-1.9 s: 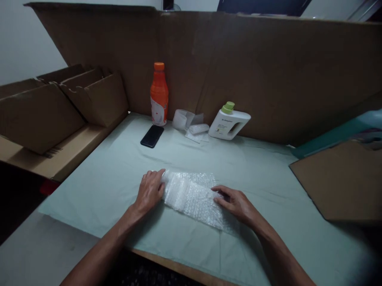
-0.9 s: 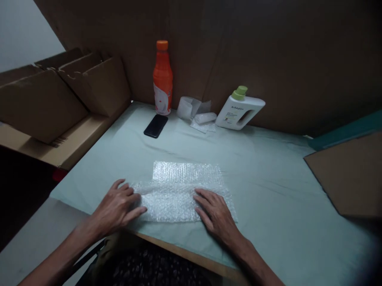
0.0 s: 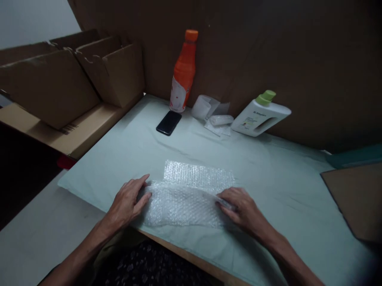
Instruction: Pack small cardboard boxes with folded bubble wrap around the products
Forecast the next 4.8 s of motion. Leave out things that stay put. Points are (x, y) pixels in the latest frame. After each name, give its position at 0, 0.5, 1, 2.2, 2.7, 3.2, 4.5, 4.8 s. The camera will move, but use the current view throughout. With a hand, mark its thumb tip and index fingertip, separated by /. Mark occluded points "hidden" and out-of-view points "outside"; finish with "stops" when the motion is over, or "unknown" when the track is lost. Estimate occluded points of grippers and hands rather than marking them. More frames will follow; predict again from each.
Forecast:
long bubble wrap sheet: (182, 207) (194, 205) (193, 203) (195, 206) (203, 206) (200, 205) (194, 201) (192, 200)
medium bubble wrap sheet: (199, 175) (199, 175) (201, 167) hidden hidden hidden hidden hidden
small bubble wrap strip: (191, 199) (226, 129) (222, 129) stops
left hand: (147, 191)/(149, 176) (147, 190)/(151, 181) (171, 158)/(171, 160) (164, 209)/(173, 188) (181, 227)/(194, 213) (173, 237)/(195, 222) (181, 233)/(190, 210) (180, 210)/(185, 192)
right hand: (218, 198)/(216, 197) (249, 134)/(252, 135) (233, 167)/(235, 169) (235, 182)/(234, 167) (209, 181)/(205, 172) (227, 253)/(204, 234) (203, 230)/(193, 221) (204, 229)/(198, 215)

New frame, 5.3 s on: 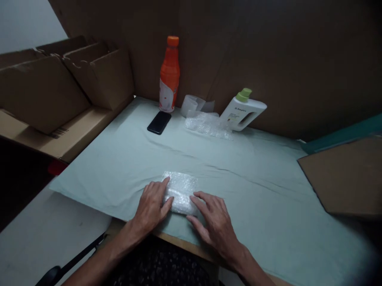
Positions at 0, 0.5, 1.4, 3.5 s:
long bubble wrap sheet: (180, 193) (176, 197) (188, 206) hidden
cardboard box with yellow-red snack pack: (345, 176) (345, 176) outside hidden
left hand: (169, 196)/(171, 179) (172, 201)/(159, 180) (187, 206)/(179, 195) (140, 190)/(143, 183)
right hand: (190, 213)/(187, 198) (183, 205)/(180, 192) (377, 219)/(374, 224) unknown

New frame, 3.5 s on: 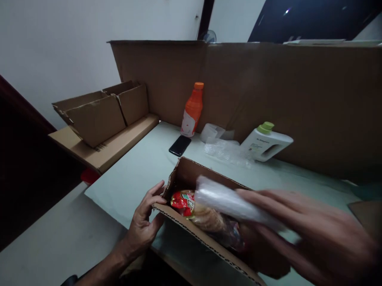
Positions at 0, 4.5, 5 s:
cardboard box with yellow-red snack pack: (212, 226) hidden outside
cardboard box with tissue packs: (93, 119) (93, 119) (124, 152)
left hand: (164, 210)/(166, 204) (134, 163)/(132, 152) unknown

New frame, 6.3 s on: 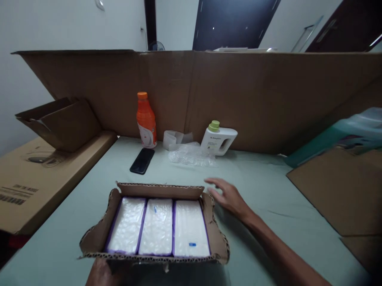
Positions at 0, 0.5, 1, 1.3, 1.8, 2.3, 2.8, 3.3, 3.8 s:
small bubble wrap strip: (192, 156) (214, 190) (270, 236) (270, 236) (271, 240) (180, 266) (175, 264) (174, 261) (186, 275)
cardboard box with tissue packs: (156, 230) (155, 234) (152, 228) (184, 176) (192, 173) stops
right hand: (208, 191)/(201, 183) (234, 195)/(231, 199) (207, 257)/(199, 213) (210, 199)/(207, 185) (232, 231)/(226, 228) (201, 259)/(193, 247) (186, 268)/(177, 253) (211, 238)/(213, 230) (226, 273)/(226, 234)

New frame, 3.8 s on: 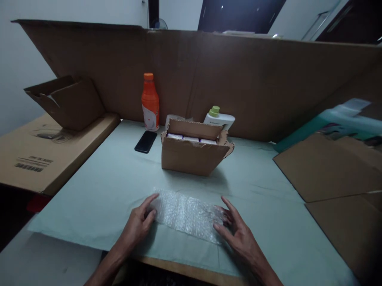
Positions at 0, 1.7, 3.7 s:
small bubble wrap strip: (188, 215) (211, 127) hidden
cardboard box with tissue packs: (194, 149) (194, 149) (315, 169)
left hand: (154, 209)/(157, 198) (181, 135)/(178, 133) (200, 190)/(201, 177)

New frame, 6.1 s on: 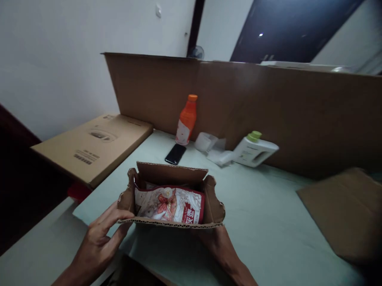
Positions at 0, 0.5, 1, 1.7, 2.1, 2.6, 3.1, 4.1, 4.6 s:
cardboard box with red-white pouch: (171, 203) (224, 209) (217, 219) (224, 192) (231, 180) (231, 180) (231, 180) (232, 199) (233, 175)
short bubble wrap sheet: (220, 157) (220, 157) (228, 161) (294, 243) (275, 231) (256, 262) (238, 260) (209, 233) (209, 233)
left hand: (130, 220)/(135, 219) (181, 217)/(170, 191) (174, 222)/(172, 221) (195, 203)/(189, 192) (191, 209)/(185, 190) (204, 260)/(194, 220) (209, 251)/(224, 251) (196, 204)/(191, 204) (194, 197)/(195, 177)
right hand: (193, 225)/(198, 197) (264, 229)/(252, 213) (239, 176)/(233, 172) (240, 223)/(239, 206) (266, 240)/(263, 223) (259, 271)/(239, 247) (264, 242)/(262, 243) unknown

